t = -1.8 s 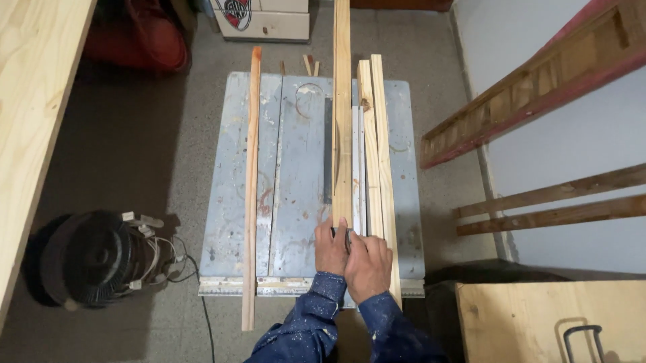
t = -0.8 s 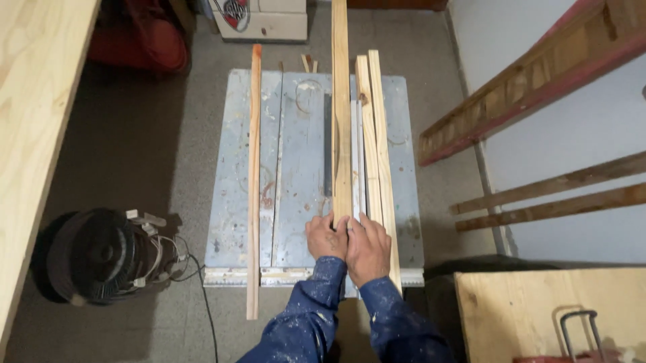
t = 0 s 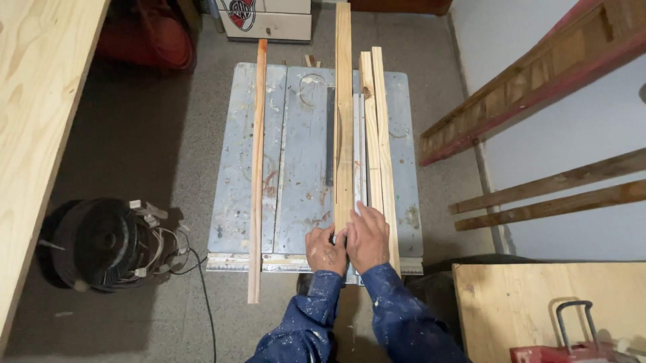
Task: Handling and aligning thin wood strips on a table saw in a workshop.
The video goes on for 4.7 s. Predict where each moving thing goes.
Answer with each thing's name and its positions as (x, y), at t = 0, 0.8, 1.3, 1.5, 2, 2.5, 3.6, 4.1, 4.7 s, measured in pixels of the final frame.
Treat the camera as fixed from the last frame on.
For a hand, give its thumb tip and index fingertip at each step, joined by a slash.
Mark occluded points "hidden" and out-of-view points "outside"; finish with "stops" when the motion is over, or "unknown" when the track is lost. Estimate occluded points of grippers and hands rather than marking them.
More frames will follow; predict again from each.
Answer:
pale pine wood strip: (344, 119) (341, 118) (341, 117) (340, 118) (342, 117) (341, 113) (343, 102) (341, 96) (340, 88)
left hand: (347, 232)/(333, 228) (337, 227)/(339, 217) (335, 215)/(335, 213) (334, 211)/(334, 210) (334, 208)/(336, 203) (334, 203)/(336, 199) (326, 207)/(325, 209) (328, 207)/(324, 214) (327, 207)/(324, 214)
right hand: (350, 222)/(351, 212) (345, 225)/(349, 232) (344, 214)/(352, 223) (344, 211)/(353, 221) (347, 206)/(356, 216) (345, 201)/(355, 210) (354, 201)/(356, 202) (354, 191)/(356, 194) (350, 179)/(355, 184)

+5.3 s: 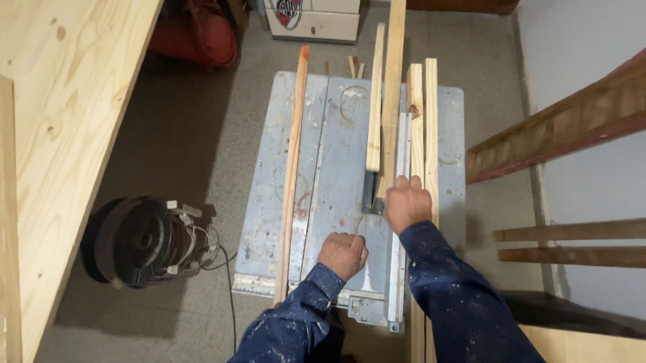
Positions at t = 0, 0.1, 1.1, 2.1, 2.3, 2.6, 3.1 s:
pale pine wood strip: (393, 93) (393, 91) (397, 46) (397, 24) (397, 23) (396, 28) (390, 59)
right hand: (389, 201)/(394, 202) (389, 199)/(394, 200) (398, 151)/(397, 151) (399, 128)/(397, 128) (399, 127)/(397, 122) (402, 122)/(399, 113) (398, 101)/(408, 95)

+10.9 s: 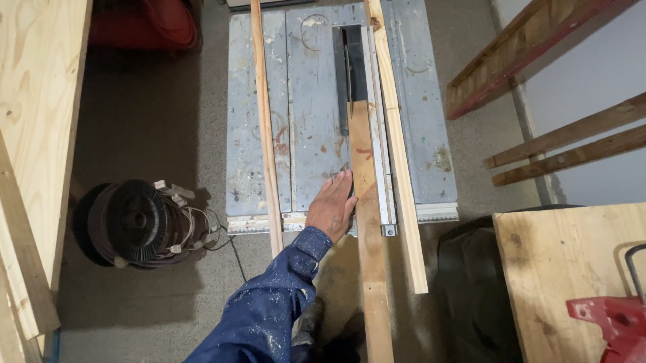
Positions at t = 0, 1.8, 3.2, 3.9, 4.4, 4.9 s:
wood strip with brown face: (368, 232) (366, 195) (361, 153) (359, 127) (362, 127) (358, 123)
left hand: (356, 197)/(350, 173) (337, 208)/(349, 176) (336, 208)/(349, 176) (365, 300)/(353, 222) (361, 272)/(365, 242) (355, 258)/(362, 223)

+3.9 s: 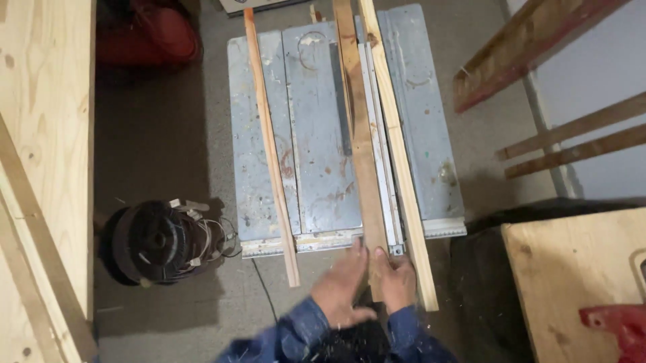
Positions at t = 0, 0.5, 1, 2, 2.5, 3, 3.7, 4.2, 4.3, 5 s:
wood strip with brown face: (362, 146) (365, 150) (362, 143) (359, 119) (357, 106) (356, 96) (353, 88) (352, 70) (352, 69) (350, 52)
left hand: (376, 320)/(362, 243) (372, 290)/(374, 261) (366, 275)/(371, 241) (362, 232)/(363, 195) (361, 207)/(363, 180) (366, 191)/(361, 173) (363, 178)/(351, 189) (361, 197)/(352, 211) (360, 197)/(353, 210) (356, 196)/(352, 208)
right hand: (379, 248)/(379, 264) (384, 270)/(392, 242) (384, 254)/(384, 230) (380, 251)/(384, 230) (380, 251)/(384, 228) (375, 207)/(380, 198) (375, 173)/(383, 183) (377, 166)/(380, 171) (378, 163)/(379, 168) (375, 142)/(376, 147)

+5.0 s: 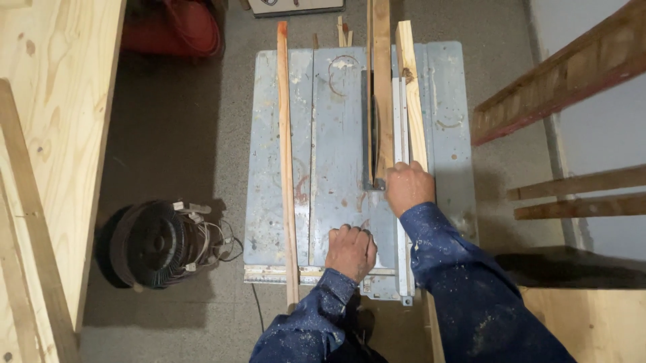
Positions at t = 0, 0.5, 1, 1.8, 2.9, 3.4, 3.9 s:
wood strip with brown face: (383, 86) (382, 51) (379, 12) (371, 21) (355, 150) (92, 284) (25, 211)
left hand: (369, 236)/(364, 248) (368, 240)/(364, 245) (369, 243)/(364, 246) (368, 249)/(364, 255) (286, 275)/(347, 268) (156, 336)/(138, 325) (94, 294)/(63, 281)
right hand: (395, 181)/(395, 186) (398, 146)/(391, 150) (391, 102)/(391, 108) (398, 65)/(401, 58) (447, 213)/(444, 212) unknown

